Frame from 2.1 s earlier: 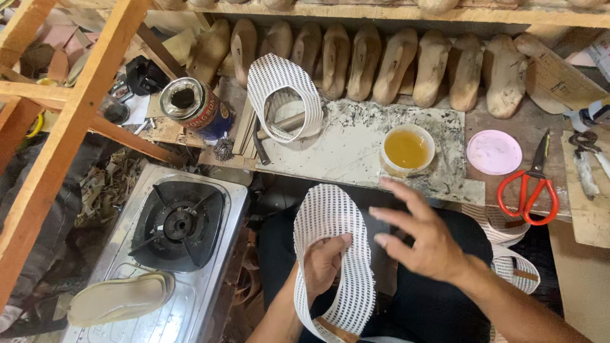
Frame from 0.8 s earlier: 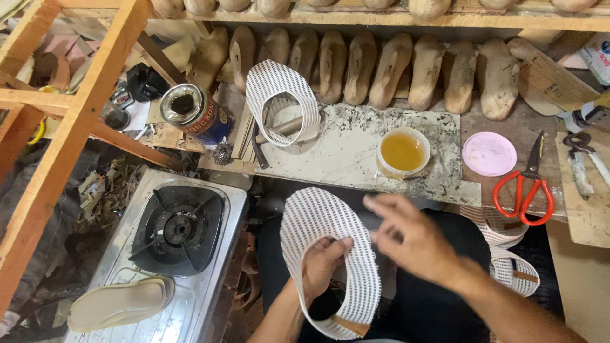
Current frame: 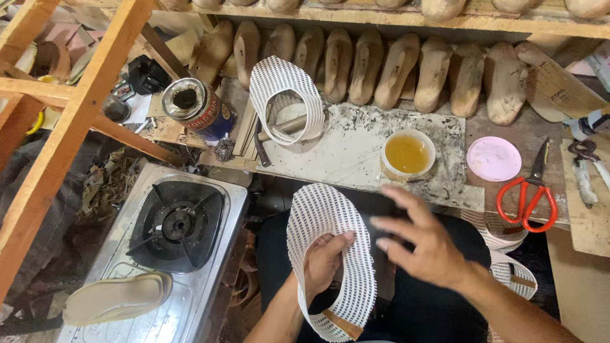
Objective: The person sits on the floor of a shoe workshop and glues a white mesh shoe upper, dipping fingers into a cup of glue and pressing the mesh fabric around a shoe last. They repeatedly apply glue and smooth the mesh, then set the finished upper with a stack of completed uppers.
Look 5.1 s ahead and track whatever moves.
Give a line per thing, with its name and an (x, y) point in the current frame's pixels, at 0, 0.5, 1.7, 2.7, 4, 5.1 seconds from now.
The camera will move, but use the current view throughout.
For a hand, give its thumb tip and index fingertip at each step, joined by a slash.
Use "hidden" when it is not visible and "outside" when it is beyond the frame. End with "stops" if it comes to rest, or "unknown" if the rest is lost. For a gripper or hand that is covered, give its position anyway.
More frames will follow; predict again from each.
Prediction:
white mesh shoe upper with tan tab: (333, 257) (328, 259) (314, 245) (320, 243) (320, 244) (323, 248)
left hand: (348, 235)/(358, 234) (348, 238)/(361, 242) (335, 234)/(347, 242) (341, 228)/(355, 228) (341, 231)/(350, 237) (343, 235)/(350, 242)
right hand: (382, 247)/(375, 224) (391, 250)/(367, 239) (407, 179)/(417, 174) (381, 255)/(368, 252) (378, 253)/(371, 234) (408, 180)/(414, 170)

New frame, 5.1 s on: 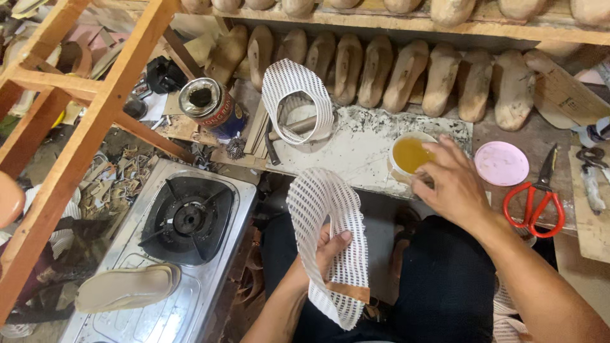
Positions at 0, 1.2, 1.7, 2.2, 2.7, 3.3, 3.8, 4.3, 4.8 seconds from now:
white mesh shoe upper with tan tab: (329, 246) (330, 244) (325, 250) (275, 248) (296, 249) outside outside outside hidden
left hand: (349, 234)/(356, 241) (350, 227)/(359, 221) (346, 227)/(356, 225) (323, 215)/(337, 216) (350, 233)/(359, 229) (349, 260)/(344, 254) (347, 269)/(340, 260) (346, 272)/(340, 264) (352, 268)/(353, 259)
right hand: (414, 182)/(421, 172) (382, 265)/(365, 267) (383, 279)/(366, 278) (371, 295)/(383, 243) (373, 284)/(396, 241) outside outside outside (588, 339)/(526, 292)

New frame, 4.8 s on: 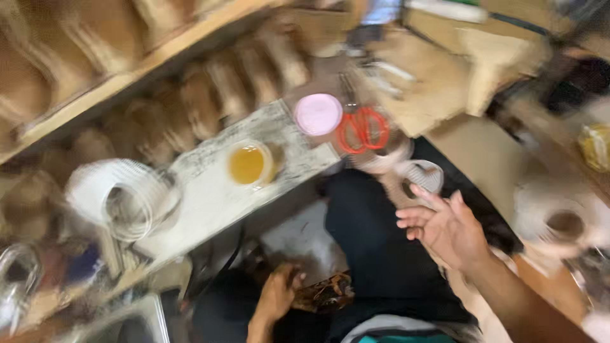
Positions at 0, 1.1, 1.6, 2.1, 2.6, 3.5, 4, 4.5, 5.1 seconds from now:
white mesh shoe upper with tan tab: (119, 197) (179, 209) (244, 337) outside (246, 342) (267, 328) (259, 269) (256, 287) (242, 298)
left hand: (300, 275)/(297, 266) (144, 254)/(148, 256) (248, 280)/(247, 272) (243, 281)/(253, 274) (247, 272)/(252, 265) (250, 275)/(250, 264) (250, 267)/(260, 257) (263, 273)/(274, 261) (246, 278)/(254, 273)
right hand: (459, 191)/(410, 188) (334, 249)/(321, 236) (271, 193)/(266, 170) (271, 184)/(279, 174) (281, 260)/(256, 261) (273, 253)/(247, 237) (278, 259)/(262, 231) (277, 256)/(262, 227) (265, 187)/(258, 159)

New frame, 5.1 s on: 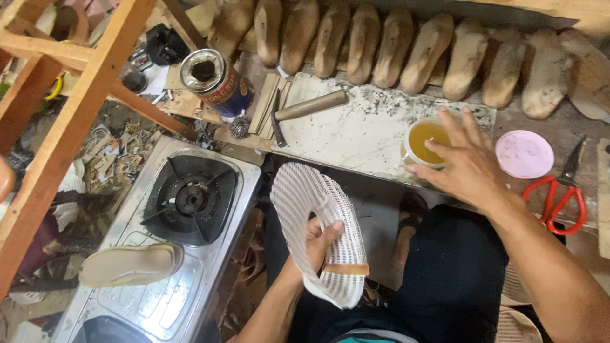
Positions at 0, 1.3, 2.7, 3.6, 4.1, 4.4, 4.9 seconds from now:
white mesh shoe upper with tan tab: (319, 233) (344, 243) (343, 246) (304, 243) (327, 240) (331, 243) (382, 253)
left hand: (338, 224)/(345, 226) (353, 220)/(361, 223) (359, 226)/(364, 219) (342, 225)/(352, 227) (350, 217)/(354, 213) (348, 214)/(352, 211) (358, 220)/(362, 198)
right hand: (414, 171)/(429, 144) (393, 250)/(378, 241) (394, 231)/(372, 216) (429, 172)/(439, 159) (395, 263)/(366, 254) (398, 260)/(378, 256) (393, 249)/(401, 197)

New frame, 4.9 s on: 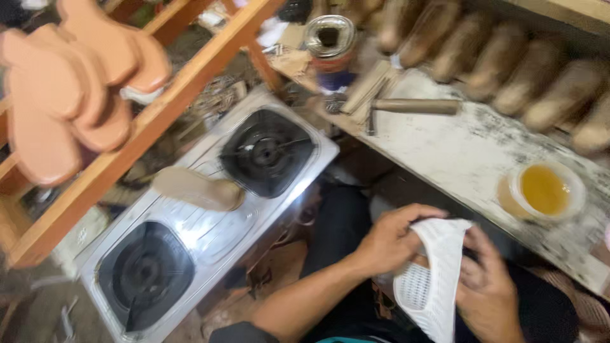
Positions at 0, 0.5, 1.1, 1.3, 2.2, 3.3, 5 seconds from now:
white mesh shoe upper with tan tab: (434, 276) (393, 226) (354, 255) (360, 256) (406, 276) (370, 257) (408, 218)
left hand: (424, 234)/(437, 215) (412, 239)/(419, 230) (399, 224)/(409, 237) (407, 224)/(415, 235) (419, 230)/(429, 226) (399, 217)/(402, 215) (399, 197)/(408, 190)
right hand: (444, 277)/(472, 231) (516, 219)/(536, 207) (519, 207)/(542, 194) (520, 215)/(530, 216) (457, 260)/(440, 249) (513, 211)/(530, 203) unknown

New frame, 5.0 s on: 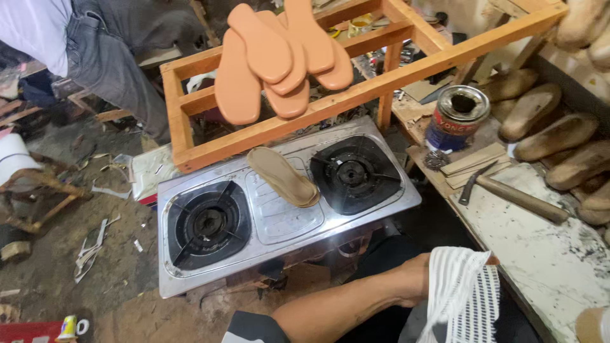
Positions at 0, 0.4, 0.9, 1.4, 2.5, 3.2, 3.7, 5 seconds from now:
white mesh shoe upper with tan tab: (462, 297) (407, 293) (419, 319) (437, 334) (423, 337) (418, 325) (418, 329) (411, 308)
left hand: (463, 273)/(473, 271) (446, 271)/(453, 281) (460, 285)/(470, 288) (480, 304)/(499, 303) (472, 308)/(480, 316) (468, 301)/(474, 308) (463, 312)/(474, 318) (453, 304)/(457, 318)

